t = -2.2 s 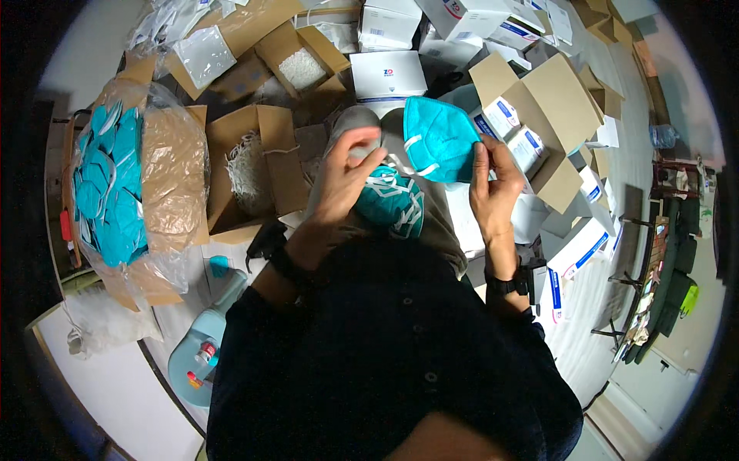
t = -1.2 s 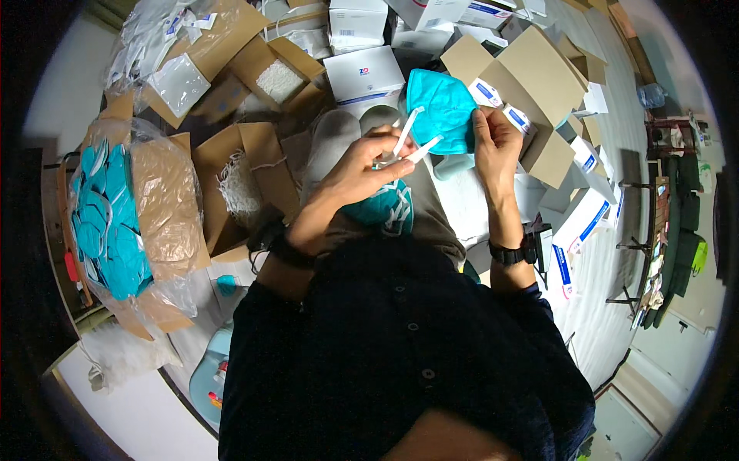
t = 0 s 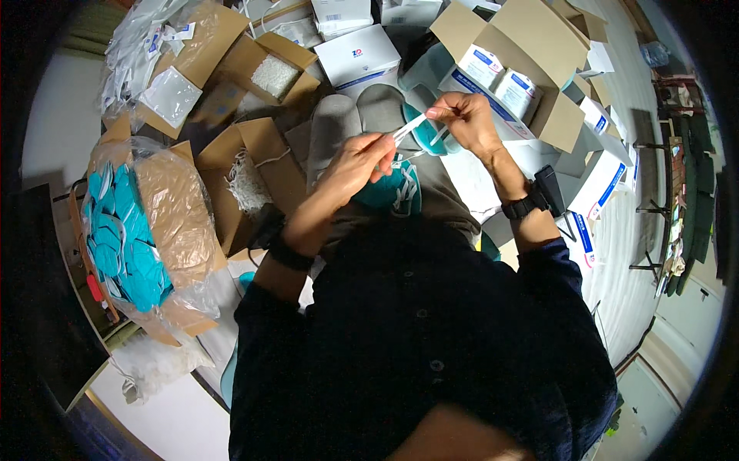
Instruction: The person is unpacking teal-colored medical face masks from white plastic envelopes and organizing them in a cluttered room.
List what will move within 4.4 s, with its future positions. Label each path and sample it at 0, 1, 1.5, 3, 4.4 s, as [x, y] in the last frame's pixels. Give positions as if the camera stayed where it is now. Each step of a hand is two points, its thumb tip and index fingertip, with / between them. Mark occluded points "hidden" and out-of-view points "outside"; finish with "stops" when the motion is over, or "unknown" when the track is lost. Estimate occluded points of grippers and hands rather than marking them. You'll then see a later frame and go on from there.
teal face mask: [424, 130] [461, 141] [460, 175] hidden [463, 170]
teal face mask: [387, 188] [387, 188] [378, 188] [415, 179] [452, 106]
left hand: [390, 137]/[388, 162] [372, 144]/[378, 145] [371, 164]/[363, 158] [306, 74]/[298, 70] [411, 123]/[404, 116]
right hand: [429, 112]/[436, 117] [491, 111]/[476, 119] [469, 139]/[460, 148] [430, 174]/[426, 173] [481, 105]/[477, 104]

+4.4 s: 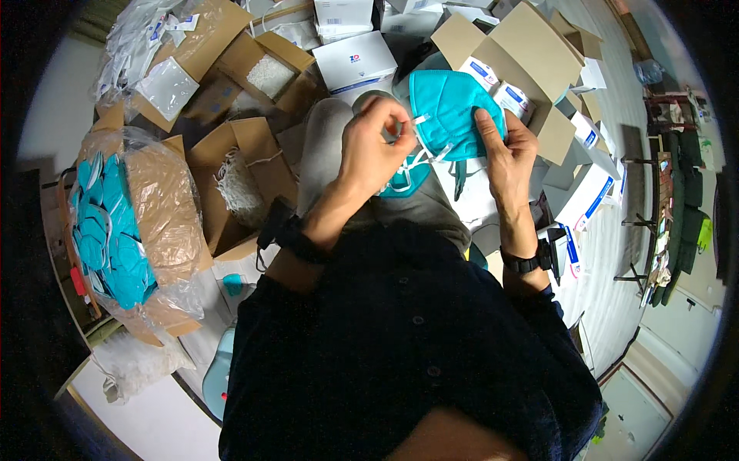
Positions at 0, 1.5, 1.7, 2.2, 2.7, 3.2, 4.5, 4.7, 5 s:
teal face mask: [460, 176] [440, 165] [439, 169] [437, 176] [435, 183] [494, 189] [446, 164] [449, 163] [453, 166]
teal face mask: [454, 113] [415, 125] [401, 122] [449, 129] [450, 164] [478, 167] [444, 164] [448, 163] [453, 166]
teal face mask: [406, 177] [406, 177] [406, 177] [406, 177] [406, 177] [406, 179] [423, 106] [432, 103] [439, 101]
left hand: [410, 128]/[403, 121] [388, 137]/[398, 165] [394, 149]/[395, 166] [367, 182]/[361, 203] [388, 172]/[411, 169] [403, 163]/[407, 156] [407, 122]/[402, 119] [421, 146]/[416, 140] [417, 155]/[415, 157]
right hand: [480, 113]/[475, 113] [445, 114]/[431, 113] [395, 146]/[402, 153] [473, 106]/[481, 115] [476, 121]/[474, 139] [500, 142]/[495, 147] [469, 101]/[459, 115] stops

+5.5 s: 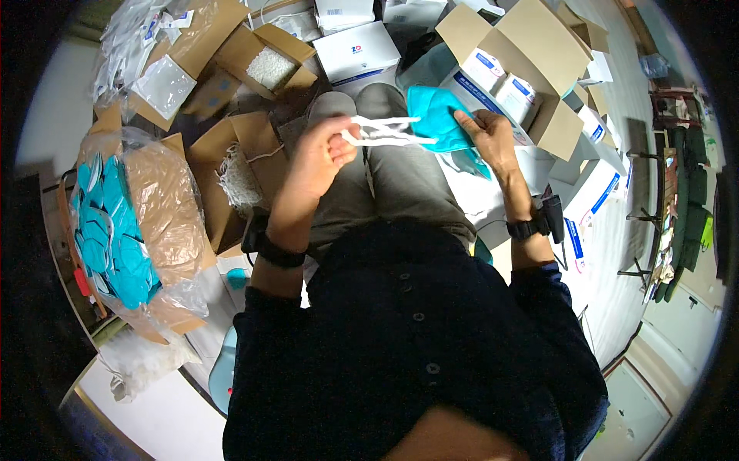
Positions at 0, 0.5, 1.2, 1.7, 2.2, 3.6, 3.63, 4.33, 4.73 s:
teal face mask: [476, 165] [440, 107] [429, 133] [377, 118] [370, 130] [401, 199] stops
teal face mask: [476, 165] [439, 105] [424, 133] [367, 133] [351, 126] [390, 112] [382, 107] [405, 113] [387, 118]
teal face mask: [440, 118] [401, 93] [414, 129] [347, 159] [313, 121] [382, 113] [372, 108] [401, 117] [385, 120]
left hand: [333, 118]/[345, 126] [367, 133]/[373, 145] [348, 178]/[346, 195] [305, 152]/[311, 156] [295, 87]/[308, 102] [340, 128]/[335, 123] [334, 124]/[328, 119] [357, 145]/[347, 126] [360, 140]/[342, 118]
right hand: [463, 115]/[469, 123] [374, 130]/[373, 130] [423, 82]/[436, 86] [389, 136]/[399, 149] [356, 206]/[368, 200] [442, 108]/[441, 103] [450, 103]/[450, 101] [429, 111]/[430, 109] [432, 110]/[425, 133]

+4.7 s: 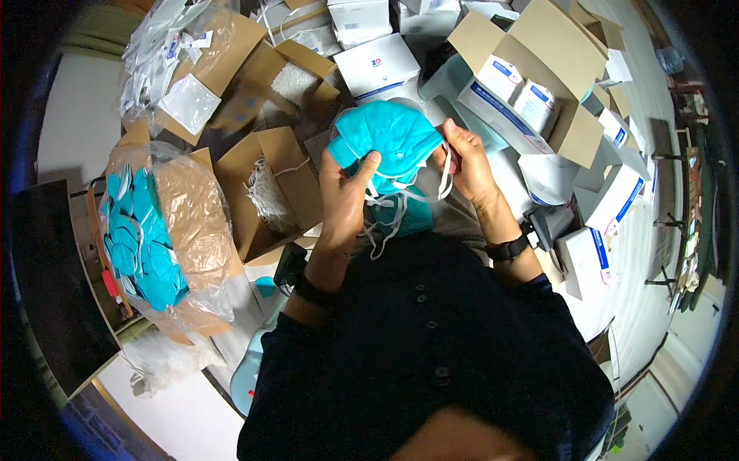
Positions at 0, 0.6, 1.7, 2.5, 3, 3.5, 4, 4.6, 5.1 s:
teal face mask: [393, 137] [405, 156] [416, 151] [416, 151] [401, 152] [392, 180] [392, 185] [351, 202] [375, 223]
teal face mask: [382, 143] [403, 155] [373, 137] [343, 221] [392, 237] [381, 238] [383, 251] [315, 241] [312, 218]
left hand: [378, 156]/[360, 135] [404, 187]/[398, 150] [365, 143]/[357, 161] [364, 175]/[369, 188] [399, 173]/[398, 177] [384, 183]/[382, 188] [396, 200]/[389, 205] [337, 210]/[341, 200] [374, 229]/[380, 216]
right hand: [446, 124]/[440, 147] [431, 129]/[433, 144] [372, 176]/[380, 159] [422, 174]/[429, 165] [409, 192]/[413, 188] [411, 160]/[415, 156] [404, 146]/[408, 145] [412, 193]/[396, 177] [395, 209]/[391, 208]

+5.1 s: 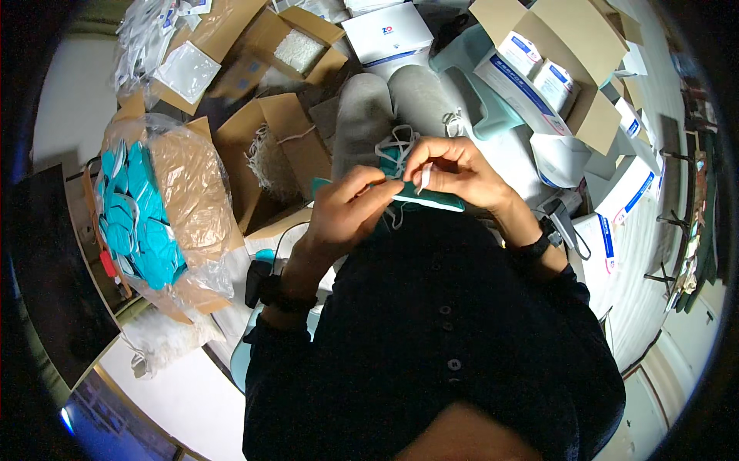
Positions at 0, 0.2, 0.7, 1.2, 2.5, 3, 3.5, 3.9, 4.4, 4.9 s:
teal face mask: [395, 159] [395, 159] [395, 159] [395, 159] [371, 141] [365, 141] [363, 145] [291, 162] [373, 160] [374, 141]
teal face mask: [425, 196] [425, 190] [430, 201] [407, 222] [358, 215] [381, 220] [386, 232] [329, 239] [332, 244] [371, 233]
teal face mask: [322, 188] [313, 187] [313, 200] hidden [357, 215] [366, 219] [378, 227] [328, 234] [337, 246] [376, 225]
bunch of white elastic straps: [453, 122] [453, 122] [453, 122] [453, 122] [453, 122] [422, 134] [426, 126] [408, 135] [401, 124] [401, 124]
left hand: [390, 202]/[398, 187] [383, 193]/[395, 181] [397, 230]/[409, 219] [387, 212]/[390, 204] [361, 156]/[356, 162] [342, 162]/[339, 168] [367, 165]/[359, 154] [301, 167]/[293, 155] [323, 185]/[360, 179] [363, 163]/[364, 162]
right hand: [415, 181]/[410, 179] [428, 186]/[419, 179] [423, 156]/[411, 144] [411, 189]/[413, 187] [400, 140]/[394, 118] [434, 118]/[436, 111] [391, 177]/[393, 173] [445, 133]/[442, 128] [396, 140]/[391, 126] [395, 127]/[399, 111]

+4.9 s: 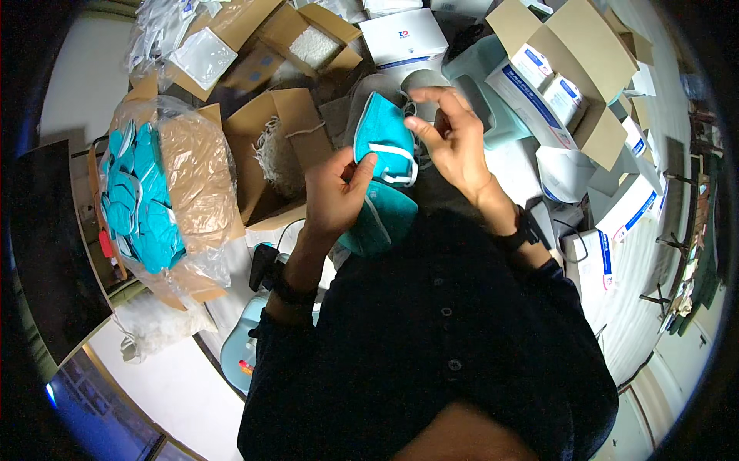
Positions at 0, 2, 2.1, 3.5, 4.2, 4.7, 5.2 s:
teal face mask: [385, 138] [335, 154] [341, 149] hidden hidden hidden hidden
teal face mask: [380, 221] [332, 154] [338, 149] hidden hidden hidden hidden
teal face mask: [380, 222] [332, 154] [338, 149] hidden hidden hidden hidden
bunch of white elastic straps: [412, 121] [412, 121] [412, 121] [440, 141] [247, 158] [274, 149] [274, 149]
left hand: [372, 160]/[372, 159] [295, 152]/[320, 133] [301, 146]/[328, 128] [351, 156]/[350, 147] [334, 203]/[333, 199] [333, 192]/[333, 186] [338, 179]/[332, 166]
right hand: [406, 126]/[411, 111] [359, 185]/[357, 160] [367, 175]/[367, 153] [422, 163]/[413, 145] [261, 168]/[256, 148] [545, 81]/[553, 82] [540, 95]/[550, 107]

